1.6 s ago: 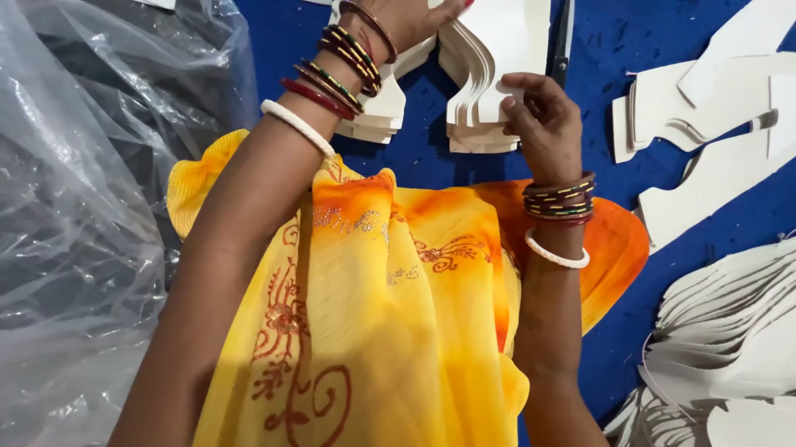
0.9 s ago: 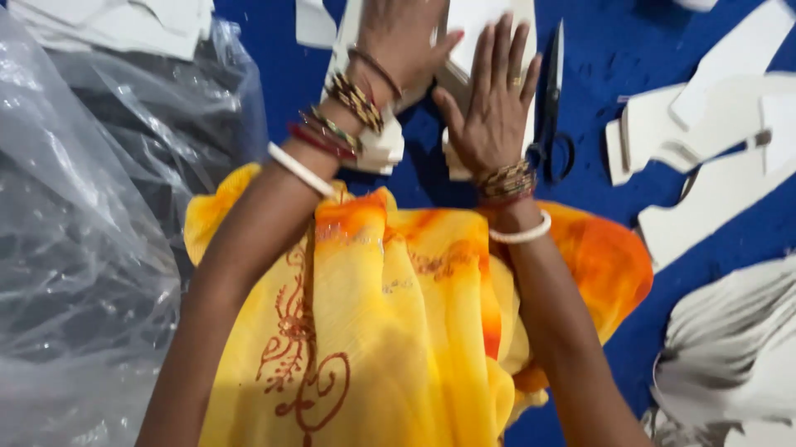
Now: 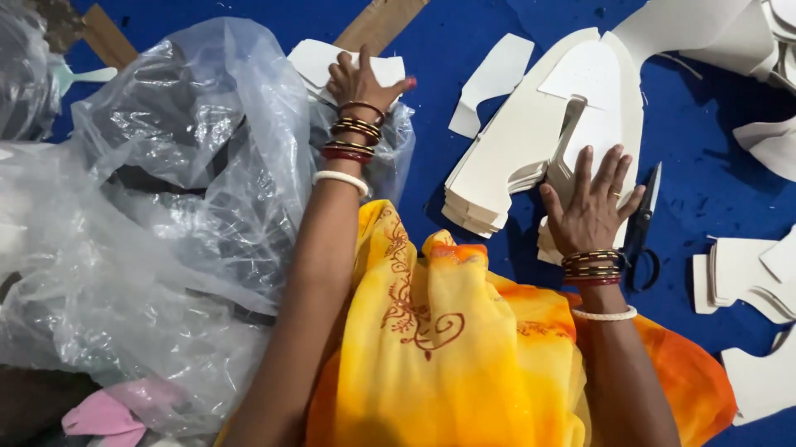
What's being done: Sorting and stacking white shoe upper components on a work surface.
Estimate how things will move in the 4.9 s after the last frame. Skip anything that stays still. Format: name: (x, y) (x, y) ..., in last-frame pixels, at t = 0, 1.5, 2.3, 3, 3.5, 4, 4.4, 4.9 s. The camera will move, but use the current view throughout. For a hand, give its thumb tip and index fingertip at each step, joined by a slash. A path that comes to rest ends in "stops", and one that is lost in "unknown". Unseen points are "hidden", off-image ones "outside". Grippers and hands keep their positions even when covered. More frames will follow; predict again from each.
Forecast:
white curved side panel: hidden (510, 99) (420, 99) (469, 127) (509, 148) (505, 150) (501, 153) (499, 156)
white curved side panel: (367, 71) (504, 95) (357, 95) (441, 104) stops
left hand: (403, 79)/(368, 40) (493, 142)/(510, 114) (349, 97)/(345, 69) (454, 135)/(451, 90) (493, 162)/(502, 116) (490, 160)/(498, 114) (489, 160)/(495, 116) (493, 164)/(497, 121)
right hand: (542, 187)/(587, 146) (551, 105)/(506, 93) (435, 137)/(439, 103) (534, 157)/(548, 135) (559, 143)/(575, 113) (558, 142)/(572, 118) (557, 147)/(563, 122) (538, 153)/(550, 117)

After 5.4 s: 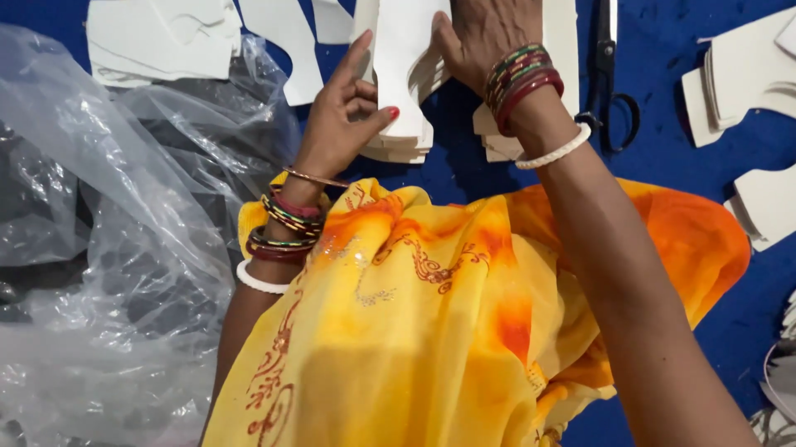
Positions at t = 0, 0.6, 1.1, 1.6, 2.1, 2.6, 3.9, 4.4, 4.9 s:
white curved side panel: (403, 43) (404, 39) (421, 50) outside stops
left hand: (396, 112)/(364, 30) (400, 105)/(397, 77) (484, 14)/outside (487, 34)/outside (509, 113)/(478, 7) (501, 108)/(486, 11) (481, 88)/(466, 8) (488, 85)/(472, 4) (521, 75)/outside
right hand: (443, 23)/(456, 3) (455, 36)/(450, 13) (448, 16)/outside (468, 6)/outside outside outside outside outside outside

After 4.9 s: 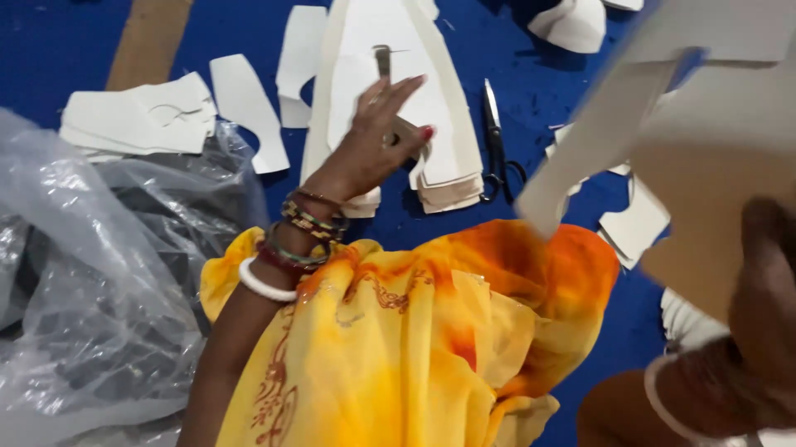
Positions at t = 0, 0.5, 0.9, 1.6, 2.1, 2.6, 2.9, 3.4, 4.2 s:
white curved side panel: (635, 78) (635, 78) (635, 78) (635, 78) (635, 78) (635, 78) (640, 75) (663, 61) (376, 84)
cream U-shaped shoe upper with toe patch: (690, 87) (430, 168) (406, 168) (362, 121) (412, 96) (383, 94) (362, 102) stops
cream U-shaped shoe upper with toe patch: (694, 89) (452, 159) (429, 156) (702, 209) (637, 158) stops
left hand: (428, 135)/(417, 81) (322, 101)/(408, 114) (300, 92)/(377, 87) (314, 104)/(361, 98) (327, 94)/(331, 105) (332, 126)/(320, 90) (365, 154)/(316, 78) (364, 151)/(300, 83) (347, 84)/(352, 47)
right hand: (749, 215)/(742, 194) (536, 261)/(533, 212) (519, 283)/(502, 247) (707, 315)/(698, 288) (642, 182)/(649, 140) (439, 105)/(455, 83) (584, 91)/(620, 83) (660, 92)/(680, 73) (425, 114)/(432, 93)

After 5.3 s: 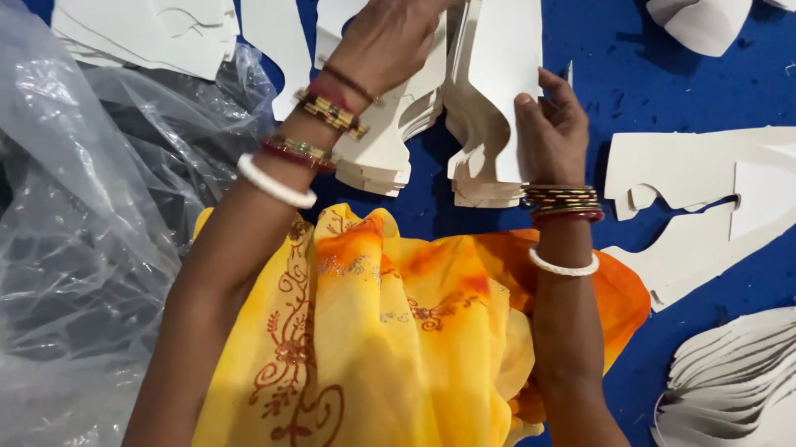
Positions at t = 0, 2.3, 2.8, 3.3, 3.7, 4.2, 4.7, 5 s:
white curved side panel: (276, 37) (276, 37) (276, 37) (276, 37) (276, 37) outside (335, 13) (442, 23)
white curved side panel: (507, 68) (483, 78) (491, 83) (496, 33) (522, 25) stops
right hand: (523, 96)/(532, 70) (495, 123)/(501, 99) (494, 133)/(510, 112) (442, 93)/(489, 30) (447, 85)/(521, 19) (451, 84)/(522, 12) (459, 80)/(520, 18) (473, 72)/(523, 15)

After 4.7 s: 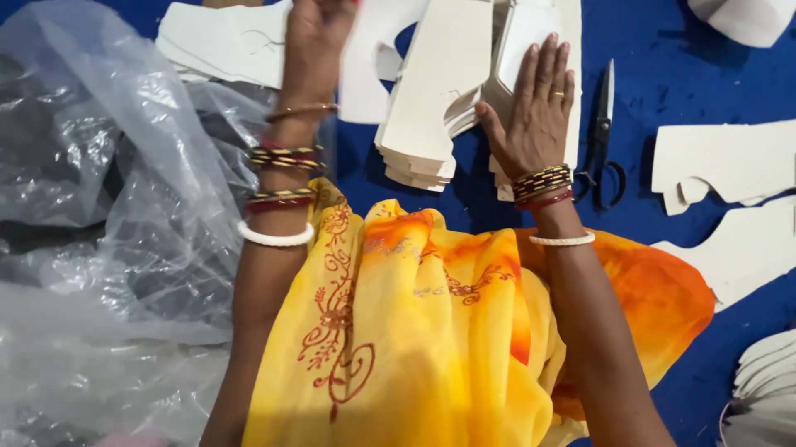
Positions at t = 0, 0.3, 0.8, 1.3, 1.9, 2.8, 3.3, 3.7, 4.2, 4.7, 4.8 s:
white curved side panel: (363, 56) (455, 56) (458, 61) (460, 65) (463, 63) (450, 77) (454, 81) (460, 76) (492, 81) (521, 16) (521, 16)
cream U-shaped shoe upper with toe patch: (744, 201) (744, 201) (744, 201) (744, 201) (744, 201) (744, 201) (744, 201) (744, 201) (744, 201) (744, 201) outside
left hand: outside/(350, 0) (434, 61)/(430, 31) (435, 71)/(430, 36) (435, 73)/(433, 28) (439, 72)/(442, 37) (421, 130)/(422, 112) (422, 130)/(425, 114) (435, 124)/(423, 111) (536, 80)/(506, 2) (542, 91)/(513, 11) (539, 94)/(508, 15)

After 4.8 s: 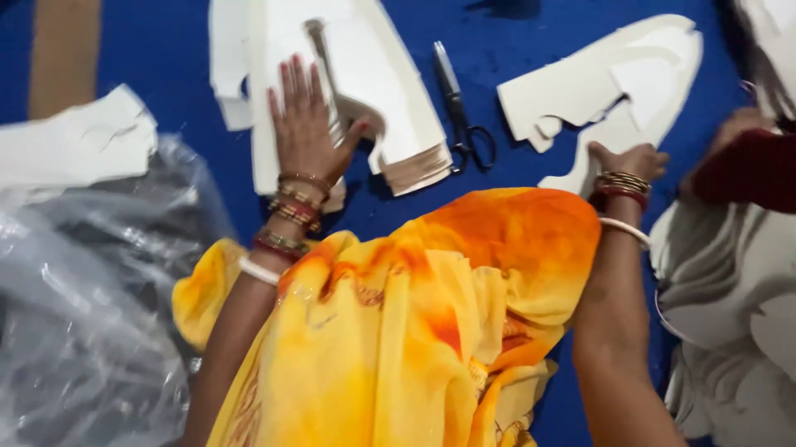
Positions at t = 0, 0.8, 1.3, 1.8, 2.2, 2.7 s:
white curved side panel: (229, 56) (229, 73) (229, 80) (204, 145) (329, 130) (372, 104)
cream U-shaped shoe upper with toe patch: (616, 102) (284, 119) (270, 108) (242, 118) stops
left hand: (368, 118)/(311, 61) (177, 130)/(191, 65) (239, 117)/(207, 101) (206, 115)/(192, 91) (373, 232)/(357, 172) (314, 148)/(218, 97)
right hand: (587, 148)/(638, 154) (423, 42)/outside (382, 74)/(393, 39) (317, 105)/(309, 88) (366, 124)/(343, 120) (386, 116)/(382, 98)

